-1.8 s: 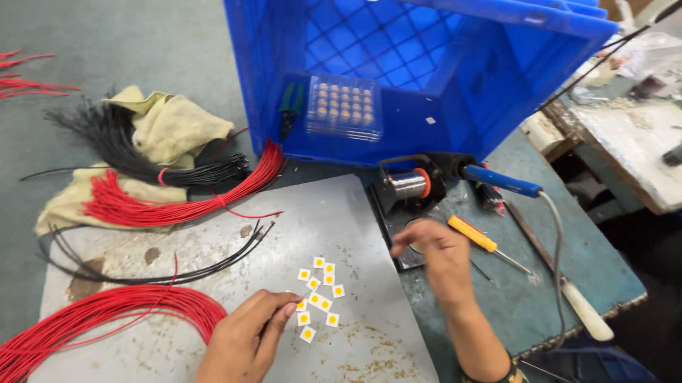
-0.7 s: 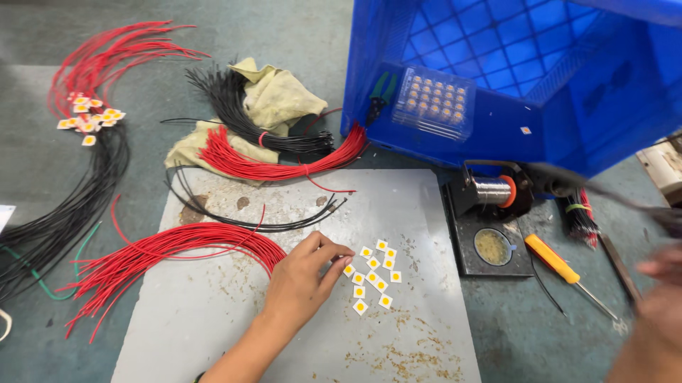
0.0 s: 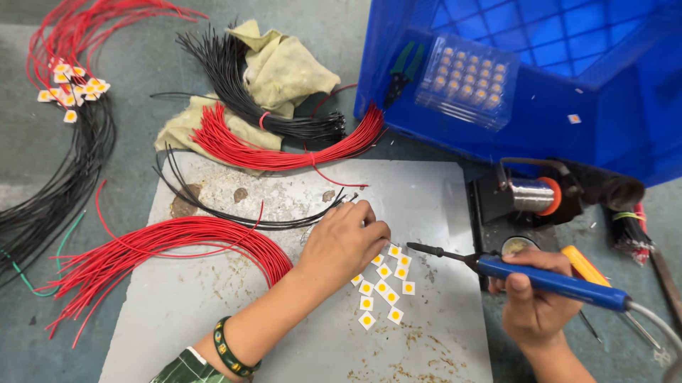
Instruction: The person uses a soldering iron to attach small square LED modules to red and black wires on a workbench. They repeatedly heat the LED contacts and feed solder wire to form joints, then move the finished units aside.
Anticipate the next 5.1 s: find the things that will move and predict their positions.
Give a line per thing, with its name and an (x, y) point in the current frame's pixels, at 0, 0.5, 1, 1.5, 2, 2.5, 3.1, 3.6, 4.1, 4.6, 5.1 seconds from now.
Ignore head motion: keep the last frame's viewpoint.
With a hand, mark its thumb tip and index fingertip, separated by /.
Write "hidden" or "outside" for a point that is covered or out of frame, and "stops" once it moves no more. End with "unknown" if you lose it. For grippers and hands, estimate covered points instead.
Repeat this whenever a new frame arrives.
blue soldering iron: (517, 273) (526, 288) (546, 287) (544, 288) (528, 289) (523, 288) (521, 288) (542, 290) (513, 260) (507, 267) (504, 267)
left hand: (385, 243)/(383, 237) (386, 253)/(387, 250) (388, 268)/(383, 262) (385, 259)/(382, 253) (388, 257)/(387, 249) (386, 252)/(384, 247) (386, 251)/(384, 247) (388, 240)/(383, 236) stops
right hand: (516, 277)/(519, 261) (528, 302)/(530, 278) (561, 299)/(564, 271) (558, 300)/(564, 272) (535, 301)/(541, 277) (525, 301)/(530, 274) (523, 299)/(529, 276) (561, 307)/(568, 275) (511, 263)/(518, 241) (508, 275)/(513, 248) (503, 270)/(510, 247)

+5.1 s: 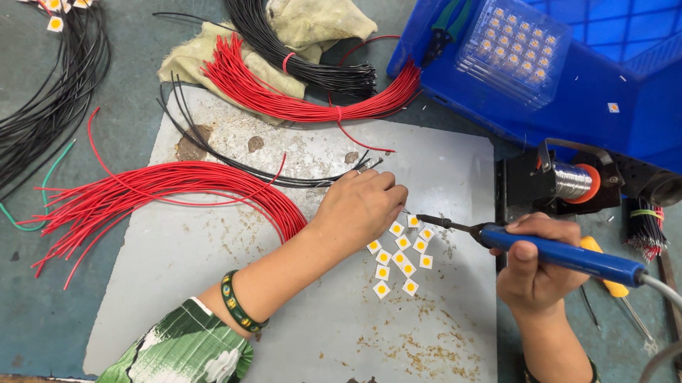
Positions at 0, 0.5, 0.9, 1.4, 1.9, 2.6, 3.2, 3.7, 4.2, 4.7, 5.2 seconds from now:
blue soldering iron: (524, 246) (547, 242) (536, 241) (527, 241) (545, 242) (536, 249) (520, 249) (521, 249) (516, 251) (511, 252) (505, 253)
left hand: (400, 206)/(395, 202) (400, 209)/(395, 205) (402, 210)/(399, 204) (403, 209)/(399, 204) (388, 218)/(384, 215) (400, 215)/(395, 209) (401, 219)/(397, 212) (399, 210)/(394, 205) (382, 209)/(379, 204) (389, 217)/(385, 209) (390, 217)/(386, 211)
right hand: (520, 248)/(525, 227) (556, 247)/(550, 228) (541, 243)/(540, 223) (526, 244)/(525, 226) (554, 246)/(552, 228) (545, 257)/(537, 236) (523, 255)/(522, 233) (525, 257)/(525, 233) (520, 259)/(523, 232) (515, 257)/(514, 236) (507, 259)/(508, 238)

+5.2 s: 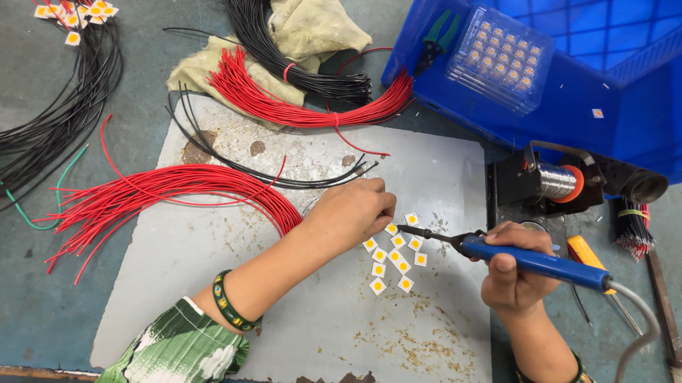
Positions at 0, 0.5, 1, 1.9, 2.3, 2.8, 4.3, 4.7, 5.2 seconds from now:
blue soldering iron: (500, 254) (511, 257) (500, 262) (543, 262) (536, 274) (512, 272) (503, 275) (496, 273) (546, 258)
short piece of solder wire: (394, 222) (390, 225) (385, 227) (379, 198) (402, 234) (401, 237) (390, 235) (390, 235) (402, 232)
left hand: (388, 222)/(384, 216) (374, 207)/(369, 203) (378, 226)/(375, 220) (371, 200)/(366, 197) (394, 240)/(389, 232) (393, 240)/(388, 233) (383, 238)/(378, 230) (385, 238)/(381, 229) (396, 231)/(396, 223)
right hand: (501, 260)/(503, 240) (514, 264)/(519, 238) (505, 273)/(509, 246) (557, 280)/(553, 247) (554, 284)/(550, 254) (512, 281)/(516, 255) (506, 286)/(510, 255) (496, 286)/(507, 255) (555, 265)/(557, 244)

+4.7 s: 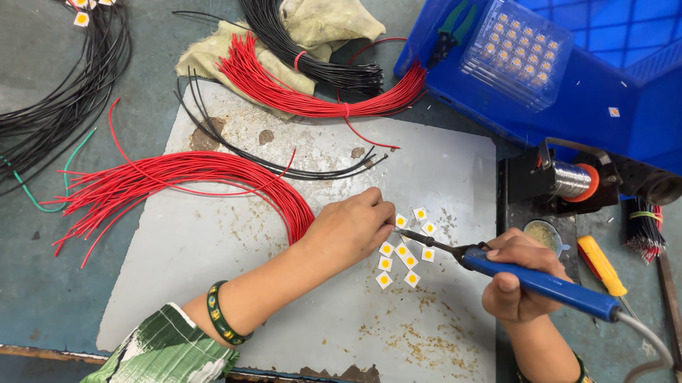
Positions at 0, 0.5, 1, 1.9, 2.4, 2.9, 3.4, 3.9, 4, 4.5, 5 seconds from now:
blue soldering iron: (502, 270) (553, 256) (526, 259) (543, 265) (527, 265) (519, 265) (544, 273) (528, 270) (527, 270) (540, 276) (527, 275)
short piece of solder wire: (395, 229) (407, 226) (419, 224) (418, 215) (415, 226) (412, 227) (423, 236) (418, 234) (417, 234) (412, 212) (411, 236)
left hand: (390, 231)/(386, 223) (402, 225)/(402, 217) (413, 225)/(410, 220) (408, 215)/(405, 209) (408, 227)/(404, 220) (410, 227)/(404, 219) (417, 238)/(413, 228) (410, 235)/(410, 226) (410, 234)/(409, 225) (404, 215)/(401, 209) (405, 237)/(398, 230)
right hand: (502, 283)/(514, 252) (563, 263)/(565, 242) (526, 261)/(535, 242) (546, 270)/(544, 246) (530, 274)/(532, 249) (518, 271)/(528, 247) (551, 277)/(549, 253) (528, 276)/(531, 251) (528, 276)/(531, 251) (543, 280)/(539, 253) (532, 284)/(527, 255)

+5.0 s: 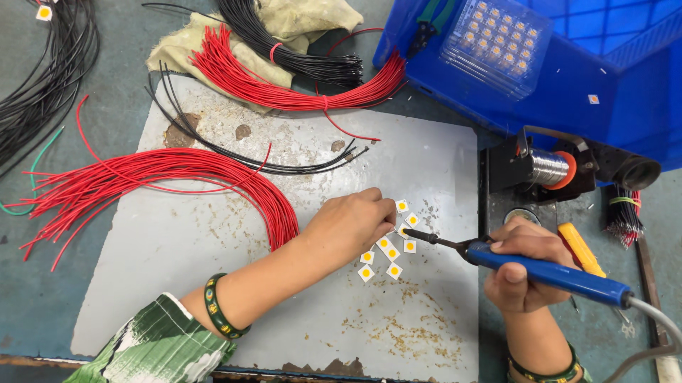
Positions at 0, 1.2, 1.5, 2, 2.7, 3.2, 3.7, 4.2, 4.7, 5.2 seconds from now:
blue soldering iron: (509, 264) (545, 262) (539, 269) (530, 275) (522, 289) (532, 290) (533, 290) (527, 291) (535, 288) (525, 297)
short piece of solder wire: (397, 229) (397, 211) (413, 235) (408, 238) (410, 238) (408, 237) (412, 240) (411, 238) (407, 224) (405, 242)
left hand: (391, 230)/(384, 223) (386, 209)/(390, 203) (406, 234)/(404, 225) (403, 236)/(398, 228) (405, 232)/(397, 228) (402, 234)/(395, 228) (404, 237)/(401, 232) (402, 238)/(402, 232) (397, 225)/(396, 219) (398, 243)/(393, 238)
right hand: (513, 273)/(510, 244) (565, 273)/(563, 243) (555, 278)/(551, 251) (542, 285)/(535, 258) (529, 299)/(528, 270) (542, 298)/(539, 271) (542, 297)/(538, 271) (535, 299)/(533, 271) (543, 296)/(542, 267) (535, 308)/(535, 278)

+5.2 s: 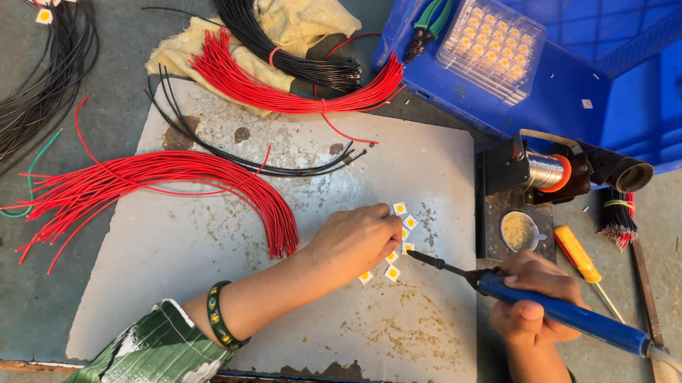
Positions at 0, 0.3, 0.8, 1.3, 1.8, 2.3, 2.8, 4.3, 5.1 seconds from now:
blue soldering iron: (522, 300) (521, 300) (513, 301) (530, 286) (515, 293) (511, 295) (510, 303) (536, 300) (532, 298)
short piece of solder wire: (403, 246) (403, 247) (401, 247) (395, 245) (388, 243) (388, 244) (388, 245) hidden hidden
left hand: (396, 247)/(390, 241) (396, 245)/(390, 239) (398, 245)/(394, 238) (383, 236)/(377, 230) (379, 245)/(372, 241) (381, 245)/(374, 240) (382, 245)/(375, 238) (378, 265)/(371, 258) (386, 250)/(379, 243)
right hand: (532, 311)/(532, 281) (529, 310)/(528, 280) (524, 312)/(522, 285) (544, 301)/(542, 272) (524, 306)/(523, 278) (521, 304)/(519, 277) (520, 314)/(519, 285) (553, 318)/(558, 284) (552, 317)/(554, 285)

